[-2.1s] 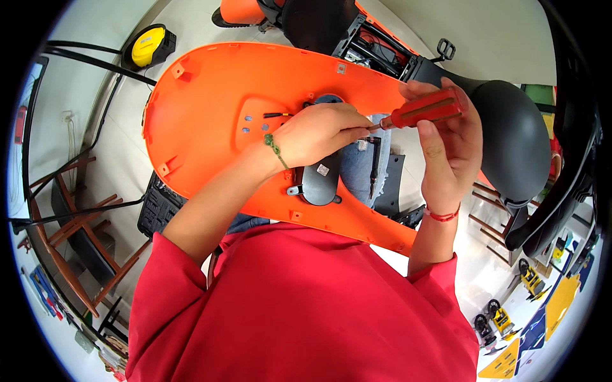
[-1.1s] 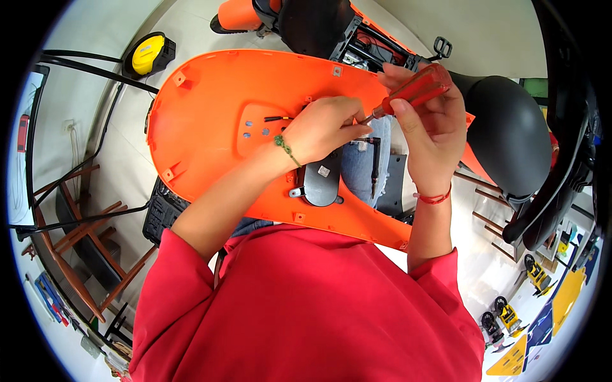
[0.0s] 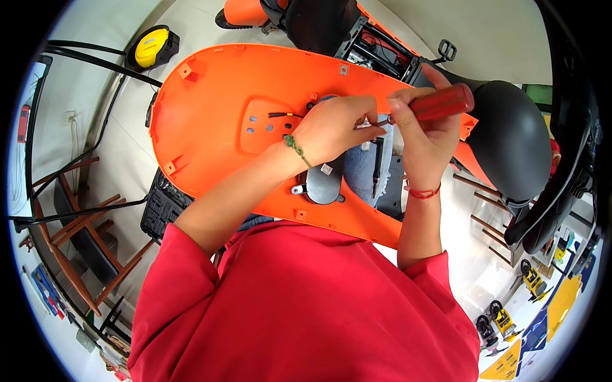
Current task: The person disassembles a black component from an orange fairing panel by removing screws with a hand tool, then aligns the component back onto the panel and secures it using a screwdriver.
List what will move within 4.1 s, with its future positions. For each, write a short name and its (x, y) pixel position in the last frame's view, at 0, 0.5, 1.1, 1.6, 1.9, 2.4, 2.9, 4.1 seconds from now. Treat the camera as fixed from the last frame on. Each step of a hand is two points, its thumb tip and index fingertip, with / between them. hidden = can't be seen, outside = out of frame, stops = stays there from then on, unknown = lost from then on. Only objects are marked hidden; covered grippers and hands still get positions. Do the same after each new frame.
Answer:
red-handled screwdriver: (420, 109) (412, 100) (419, 109) (411, 115) (420, 116) (457, 113) (385, 116) (351, 136)
left hand: (376, 131)/(371, 125) (377, 132)/(372, 119) (357, 139)/(353, 126) (341, 145)/(335, 139) (344, 144)/(335, 137) (342, 143)/(333, 137) (342, 142)/(334, 137) (292, 113)/(296, 116)
right hand: (390, 104)/(417, 72) (385, 105)/(400, 78) (383, 110)/(388, 90) (374, 123)/(374, 101) (381, 113)/(386, 96) (433, 105)/(425, 87) (370, 128)/(368, 125) (341, 144)/(349, 141)

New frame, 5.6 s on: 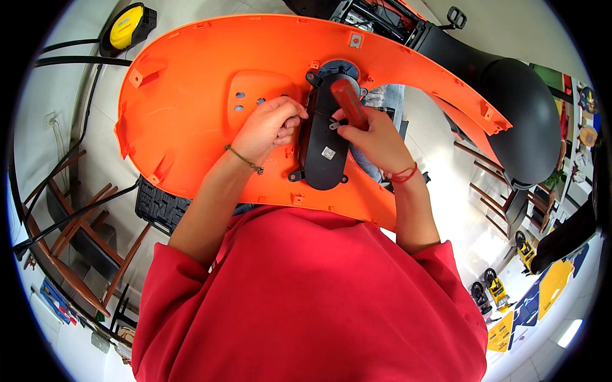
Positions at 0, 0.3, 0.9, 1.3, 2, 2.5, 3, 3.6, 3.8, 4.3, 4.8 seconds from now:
red-handled screwdriver: (356, 114) (356, 115) (345, 126) (365, 114) (364, 110) (351, 145) (347, 152) (376, 111) stops
small metal cable clip: (334, 125) (334, 125) (338, 123) (341, 122) stops
left hand: (296, 109)/(304, 113) (304, 107)/(321, 108) (307, 108)/(325, 110) (311, 107)/(316, 113) (322, 117)/(329, 121) (331, 146)/(339, 135) (333, 147)/(344, 136) (324, 119)/(328, 116) (329, 123)/(330, 120) (337, 126)/(331, 118) (340, 128)/(331, 123)
right hand: (340, 128)/(340, 119) (339, 130)/(335, 125) (331, 131)/(342, 119) (348, 123)/(357, 118) (349, 120)/(356, 112) (337, 154)/(342, 135) (344, 158)/(343, 139) (360, 116)/(362, 111) (355, 121)/(352, 116) (357, 116)/(353, 114) (356, 123)/(353, 115)

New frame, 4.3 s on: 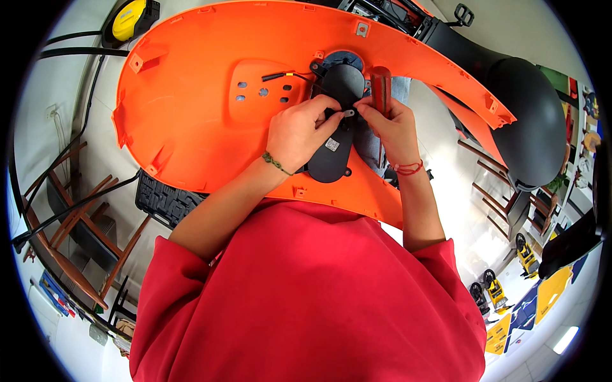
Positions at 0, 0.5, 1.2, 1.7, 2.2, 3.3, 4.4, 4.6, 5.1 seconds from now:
red-handled screwdriver: (382, 101) (378, 102) (378, 101) (377, 99) (374, 100) (460, 132) (464, 143) (464, 134) (455, 100)
black oval component with cable: (337, 125) (337, 125) (337, 125) (337, 125) (337, 125) (330, 126) (325, 128) stops
left hand: (340, 118)/(334, 110) (344, 120)/(334, 114) (339, 120)/(342, 111) (337, 124)/(344, 118) (335, 117)/(334, 109) (337, 117)/(344, 109) (335, 116)/(341, 107) stops
right hand: (361, 108)/(358, 106) (360, 115)/(357, 107) (359, 111)/(356, 106) (359, 111)/(355, 107) (355, 112)/(353, 108) (461, 144)/(474, 108) (458, 143)/(482, 116) (440, 131)/(470, 99) (462, 114)/(478, 52)

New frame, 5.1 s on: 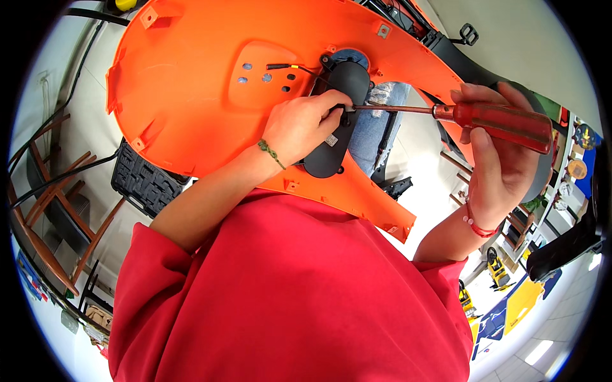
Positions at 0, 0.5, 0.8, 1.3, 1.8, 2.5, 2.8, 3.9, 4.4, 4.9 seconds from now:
red-handled screwdriver: (471, 115) (468, 113) (466, 127) (469, 160) (469, 180) (449, 200) (457, 188) (447, 187) (462, 184) (459, 187)
left hand: (338, 112)/(344, 105) (340, 112)/(346, 105) (346, 118)/(350, 105) (334, 138)/(322, 120) (320, 139)/(322, 125) (329, 149)/(323, 139) (331, 149)/(324, 142) stops
right hand: (476, 128)/(498, 78) (487, 132)/(539, 83) (481, 126)/(520, 112) (492, 166)/(504, 161) (480, 199)/(492, 184) (452, 233)/(473, 192) (467, 211)/(483, 188) (450, 226)/(484, 197) (468, 213)/(494, 186) (458, 225)/(498, 190)

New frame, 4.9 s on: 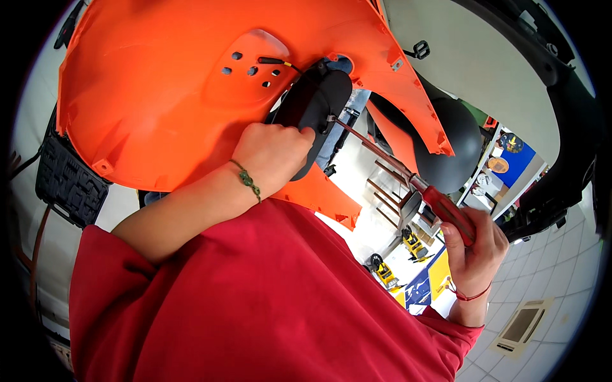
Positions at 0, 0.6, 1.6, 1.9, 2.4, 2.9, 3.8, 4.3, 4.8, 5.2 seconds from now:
red-handled screwdriver: (435, 200) (422, 213) (415, 214) (440, 200) (327, 127) (328, 125) (332, 129) (328, 113) (351, 112) (322, 130)
black oval component with cable: (314, 117) (313, 120) (310, 121) (311, 120) (306, 121) (304, 119) (312, 118) (307, 104) stops
left hand: (298, 152)/(292, 146) (298, 151)/(290, 146) (294, 148)/(281, 145) (297, 148)/(280, 144) (291, 132)/(259, 131) (291, 121)/(259, 114) (297, 147)/(283, 106) (285, 129)/(280, 93) (270, 133)/(248, 129) (257, 139)/(246, 130)
right hand: (435, 227)/(464, 204) (424, 243)/(435, 233) (380, 224)/(405, 196) (412, 189)/(416, 183) (313, 139)/(311, 143) (313, 141)/(305, 123) (317, 141)/(315, 120) (315, 122)/(321, 107) (332, 119)/(331, 117) (310, 143)/(308, 135)

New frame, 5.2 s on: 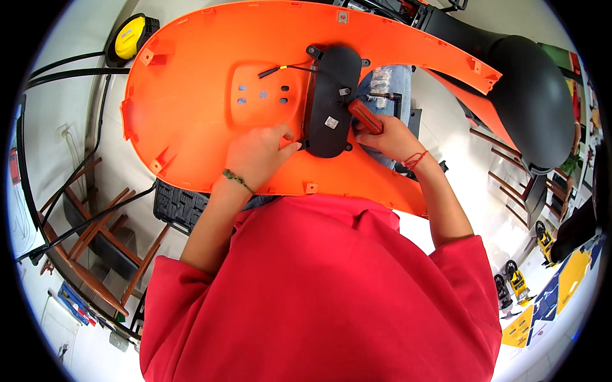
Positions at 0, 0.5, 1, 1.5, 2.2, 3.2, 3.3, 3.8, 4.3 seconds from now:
red-handled screwdriver: (370, 121) (362, 135) (359, 136) (355, 142) (384, 100) (376, 100) stops
left hand: (294, 146)/(285, 141) (292, 151)/(291, 141) (291, 147)/(292, 141) (289, 149)/(292, 140) (296, 148)/(290, 142) (306, 65)/(301, 82) (311, 65)/(298, 85) (330, 128)/(301, 111) (326, 124)/(298, 114)
right hand: (359, 138)/(361, 131) (350, 150)/(349, 143) (350, 151)/(349, 145) (347, 154)/(349, 148) (364, 102)/(368, 112) (349, 116)/(353, 107) (349, 115)/(351, 99) (343, 128)/(354, 93) (344, 127)/(354, 101)

